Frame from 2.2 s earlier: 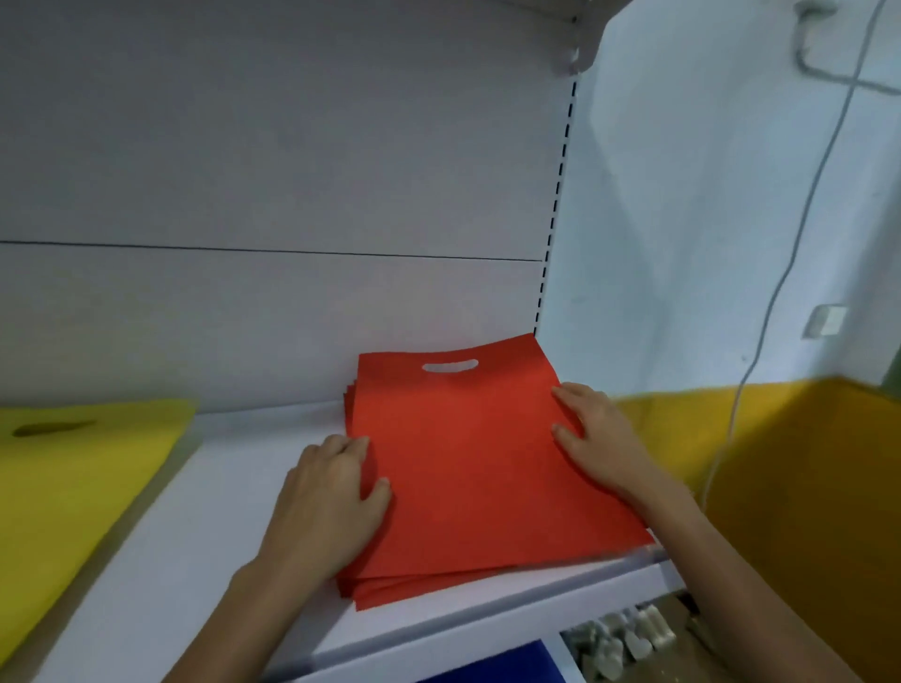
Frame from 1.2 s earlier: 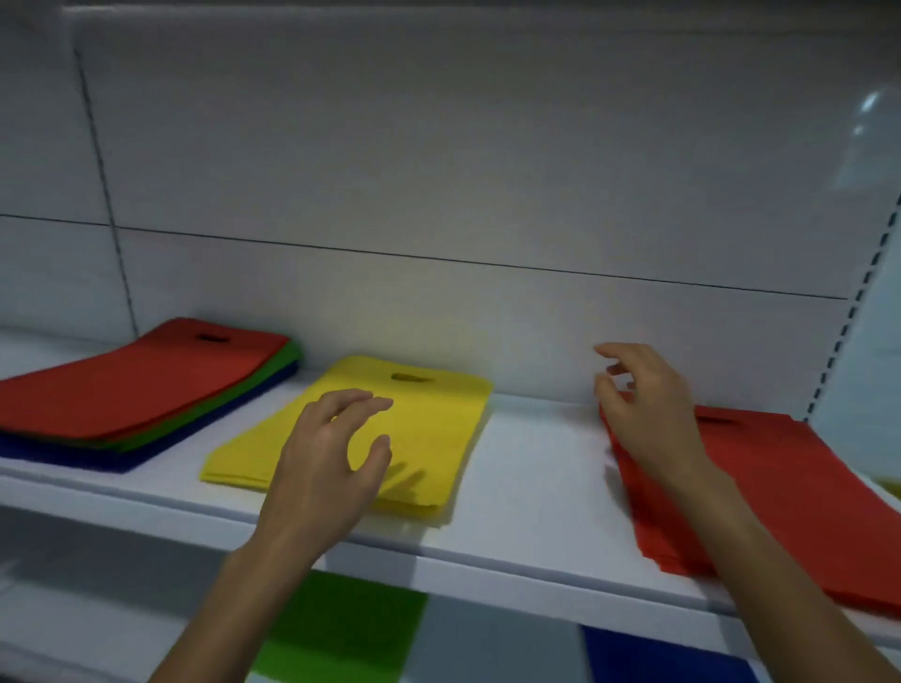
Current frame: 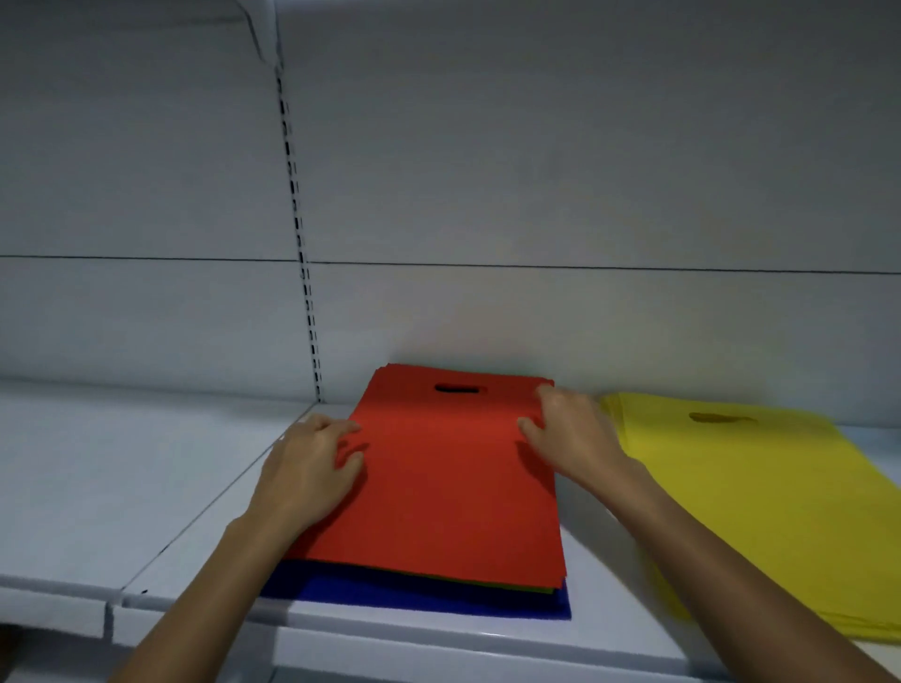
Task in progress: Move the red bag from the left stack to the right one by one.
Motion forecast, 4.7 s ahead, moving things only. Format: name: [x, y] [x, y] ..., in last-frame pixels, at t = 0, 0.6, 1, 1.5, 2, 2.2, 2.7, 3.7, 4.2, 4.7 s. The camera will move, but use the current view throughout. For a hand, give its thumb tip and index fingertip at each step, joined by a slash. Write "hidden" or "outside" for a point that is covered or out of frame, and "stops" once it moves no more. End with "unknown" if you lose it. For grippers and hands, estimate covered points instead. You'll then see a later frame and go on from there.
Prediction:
red non-woven bag: [443, 468] [433, 461] [435, 453] [571, 446] outside outside outside outside stops
left hand: [357, 444]/[354, 415] [323, 436]/[324, 421] [314, 440]/[330, 426] [464, 404]/[458, 374] outside outside outside outside [766, 595]/[718, 533] [471, 541]/[447, 490]
right hand: [521, 413]/[537, 395] [506, 437]/[519, 420] [506, 436]/[517, 434] [703, 423]/[699, 392] outside outside outside outside outside/[853, 411] [555, 424]/[534, 392]

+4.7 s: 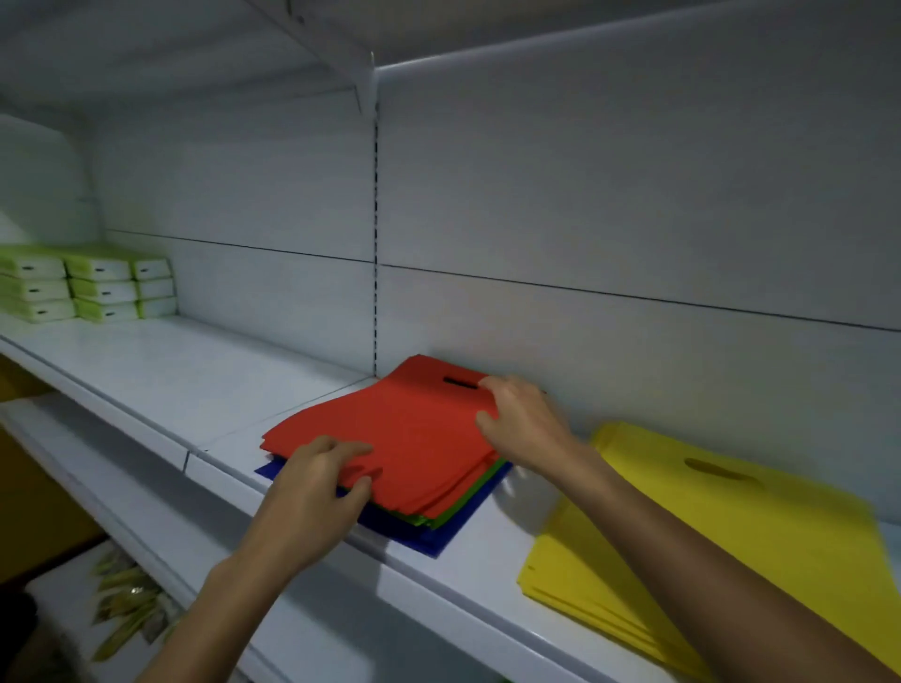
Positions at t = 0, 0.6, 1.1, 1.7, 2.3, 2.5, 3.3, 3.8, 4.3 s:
red non-woven bag: [401, 430] [401, 430] [402, 429] [400, 437] outside outside outside outside outside
left hand: [370, 466]/[371, 429] [334, 396]/[347, 382] [329, 398]/[332, 388] [324, 386]/[337, 380] [703, 650]/[703, 570] outside outside outside outside
right hand: [482, 409]/[484, 384] [470, 406]/[493, 407] [474, 420]/[486, 411] [473, 402]/[485, 391] outside unknown

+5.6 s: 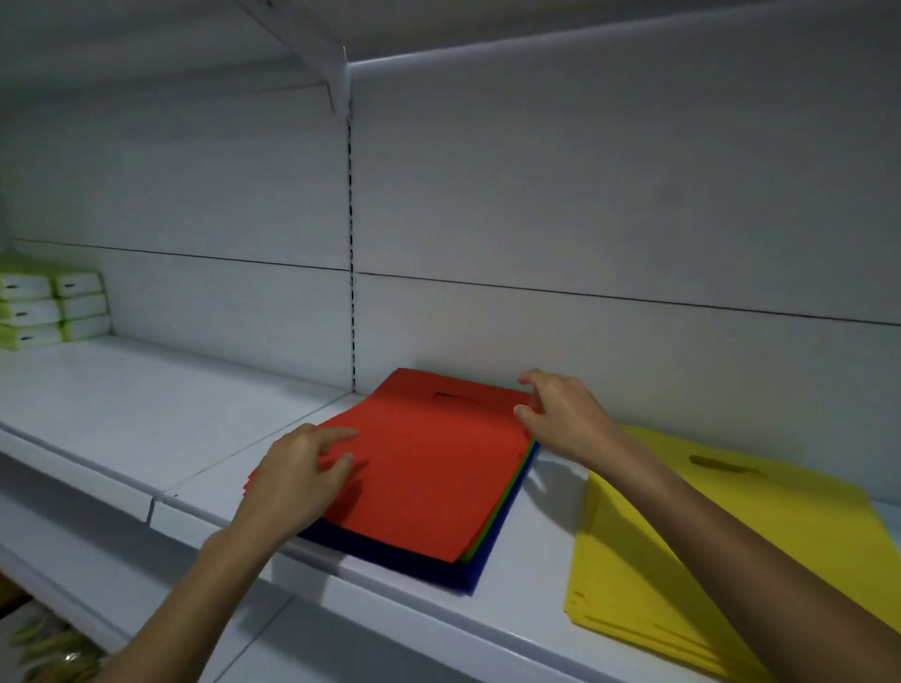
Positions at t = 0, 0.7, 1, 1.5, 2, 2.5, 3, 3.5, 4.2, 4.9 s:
red non-woven bag: [415, 458] [433, 485] [434, 483] [503, 469] outside outside outside outside outside outside
left hand: [350, 450]/[360, 427] [338, 438]/[352, 433] [336, 439]/[349, 431] [386, 420]/[401, 399] outside outside outside outside outside/[810, 635] [401, 511]/[403, 472]
right hand: [516, 404]/[522, 384] [503, 473]/[494, 454] [491, 457]/[486, 450] [594, 438]/[597, 404] outside unknown

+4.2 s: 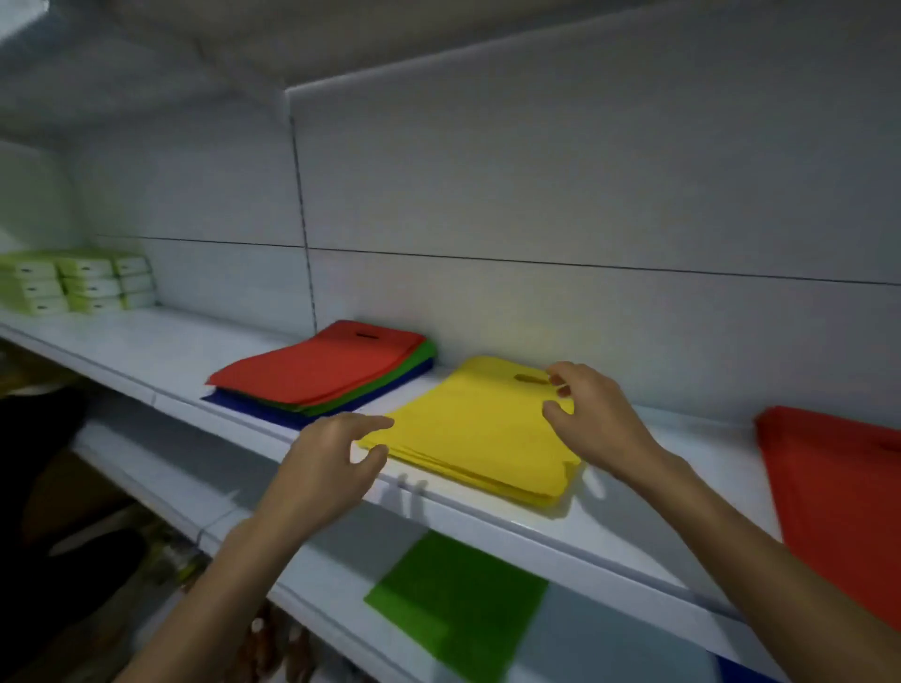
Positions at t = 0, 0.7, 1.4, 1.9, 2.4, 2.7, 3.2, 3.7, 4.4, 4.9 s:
red non-woven bag: [321, 363] [321, 363] [321, 363] [373, 403] [375, 401] [374, 396] [429, 390] [706, 542] outside outside
left hand: [385, 439]/[398, 411] [260, 379]/[269, 361] [270, 355]/[278, 346] [256, 352]/[264, 343] [253, 351]/[267, 345] [252, 352]/[265, 345] [279, 340]/[307, 330] [459, 433]/[499, 407] [863, 525]/[871, 482] [837, 500]/[814, 470]
right hand: [545, 401]/[543, 367] [359, 335]/[359, 317] [373, 345]/[390, 347] [367, 367]/[387, 375] [363, 363]/[366, 362] [356, 353]/[354, 353] [389, 341]/[415, 335] [718, 553]/[797, 519] outside outside

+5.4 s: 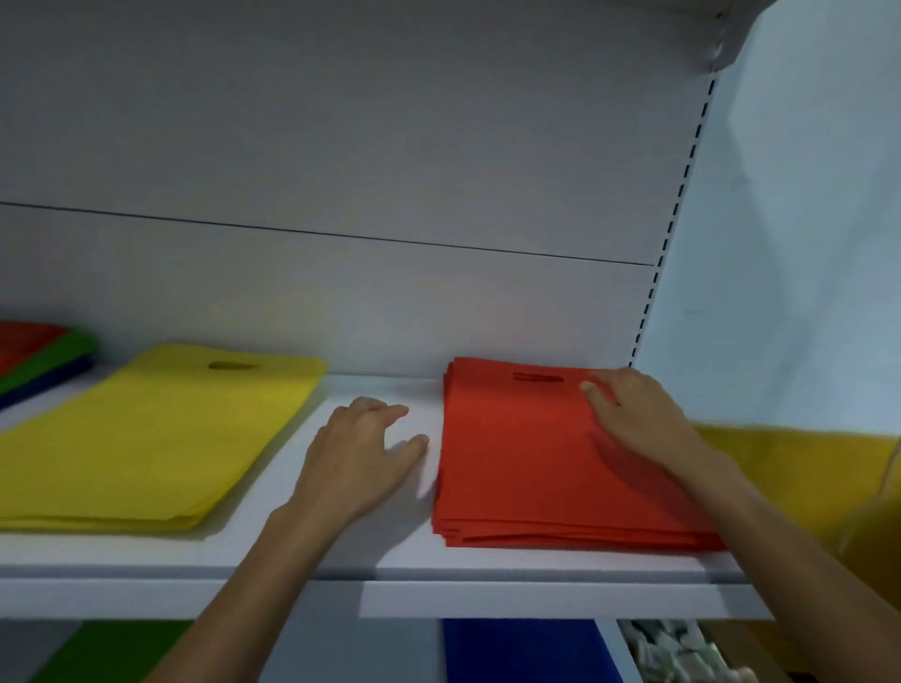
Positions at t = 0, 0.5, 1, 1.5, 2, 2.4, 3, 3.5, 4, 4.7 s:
red non-woven bag: [23, 342] [23, 342] [23, 342] [23, 342] outside outside [182, 415] [586, 605] [662, 505] [535, 452]
left hand: [431, 426]/[411, 396] outside outside outside outside outside outside [283, 557]/[338, 477] [519, 451]/[521, 410] [502, 448]/[478, 449]
right hand: [584, 383]/[585, 385] [135, 356]/[168, 338] outside outside outside outside [44, 389]/[91, 347] outside/[733, 639] [798, 527]/[830, 477] [656, 448]/[646, 437]

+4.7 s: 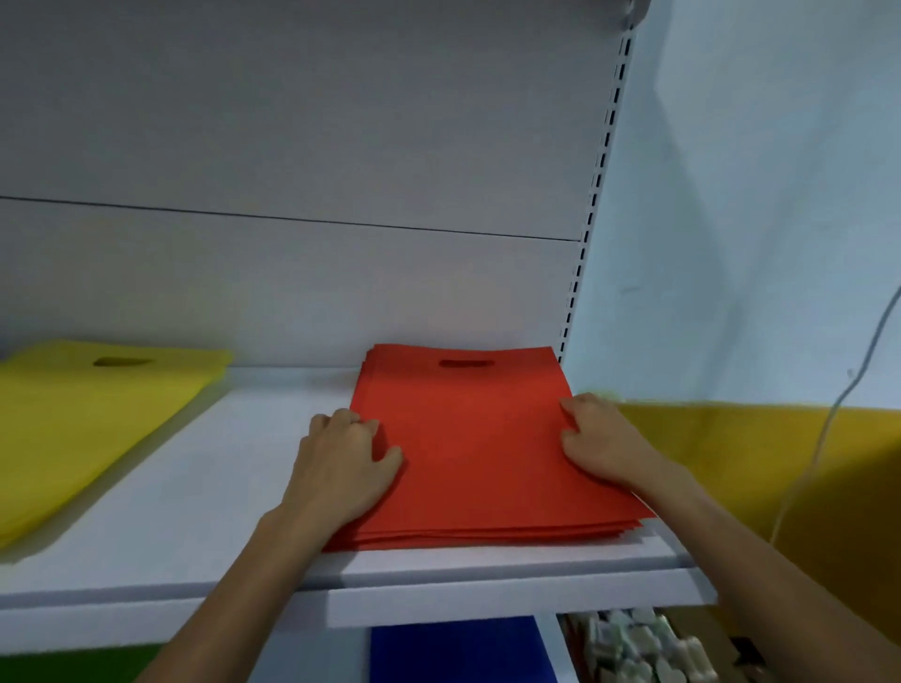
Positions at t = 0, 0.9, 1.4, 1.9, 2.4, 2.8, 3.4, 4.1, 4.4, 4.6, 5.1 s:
red non-woven bag: [476, 439] [351, 387] [351, 387] [351, 387] [351, 387] [351, 387] [351, 387] [351, 387] [351, 387] [351, 387] hidden
red non-woven bag: outside outside outside outside outside outside outside outside [500, 511] [489, 432] [479, 435]
left hand: [399, 440]/[378, 441] outside outside outside outside outside outside [223, 543]/[272, 489] [363, 433]/[389, 399] [361, 398]/[376, 368] [403, 439]/[378, 423]
right hand: [568, 432]/[563, 421] [28, 398]/[56, 351] outside outside outside outside outside outside [682, 534]/[721, 463] [626, 431]/[650, 377] [555, 417]/[564, 406]

